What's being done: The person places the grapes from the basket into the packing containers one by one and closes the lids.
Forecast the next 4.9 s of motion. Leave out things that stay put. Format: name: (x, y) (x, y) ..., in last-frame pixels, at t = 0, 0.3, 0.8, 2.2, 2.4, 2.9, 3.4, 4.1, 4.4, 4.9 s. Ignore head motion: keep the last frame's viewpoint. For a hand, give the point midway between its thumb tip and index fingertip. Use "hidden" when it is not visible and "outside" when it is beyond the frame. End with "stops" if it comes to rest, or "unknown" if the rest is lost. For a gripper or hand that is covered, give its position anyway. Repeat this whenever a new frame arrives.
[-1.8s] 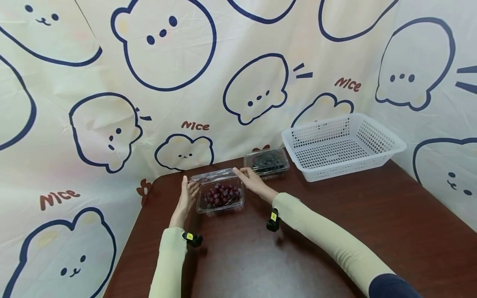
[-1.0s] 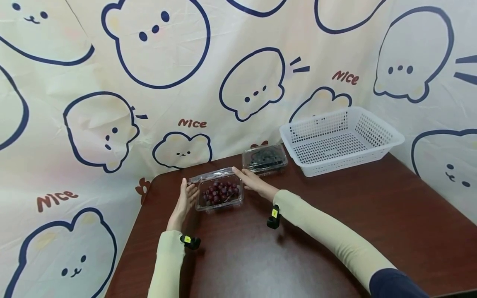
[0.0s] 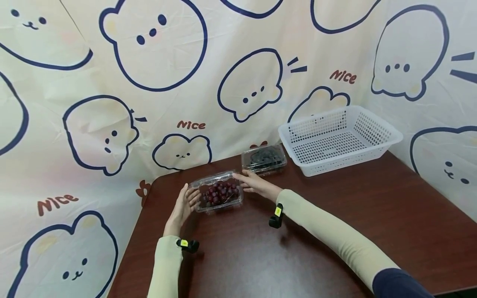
left hand: (186, 186) (185, 188) (185, 189) (188, 193) (189, 194) (189, 196) (189, 199) stops
right hand: (233, 172) (233, 174) (233, 177) (233, 180) (233, 181) (234, 183) (235, 185) stops

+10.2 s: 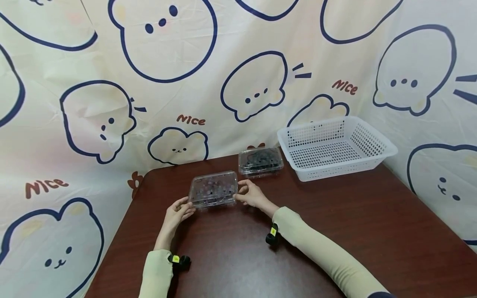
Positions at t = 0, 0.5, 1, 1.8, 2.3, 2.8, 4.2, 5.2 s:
left hand: (185, 199) (183, 198) (185, 195) (188, 197) (194, 197) (195, 196) (194, 194) (194, 190)
right hand: (231, 190) (229, 187) (225, 189) (225, 190) (222, 192) (222, 192) (222, 188) (221, 183)

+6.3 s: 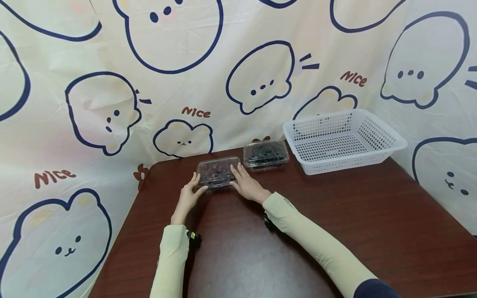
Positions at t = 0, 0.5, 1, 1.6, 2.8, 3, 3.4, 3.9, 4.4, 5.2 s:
clear plastic clamshell container of red grapes: (219, 174) (218, 172) (219, 171) (219, 169) (219, 166) stops
right hand: (225, 174) (225, 173) (225, 172) (225, 170) (225, 167) (225, 166) stops

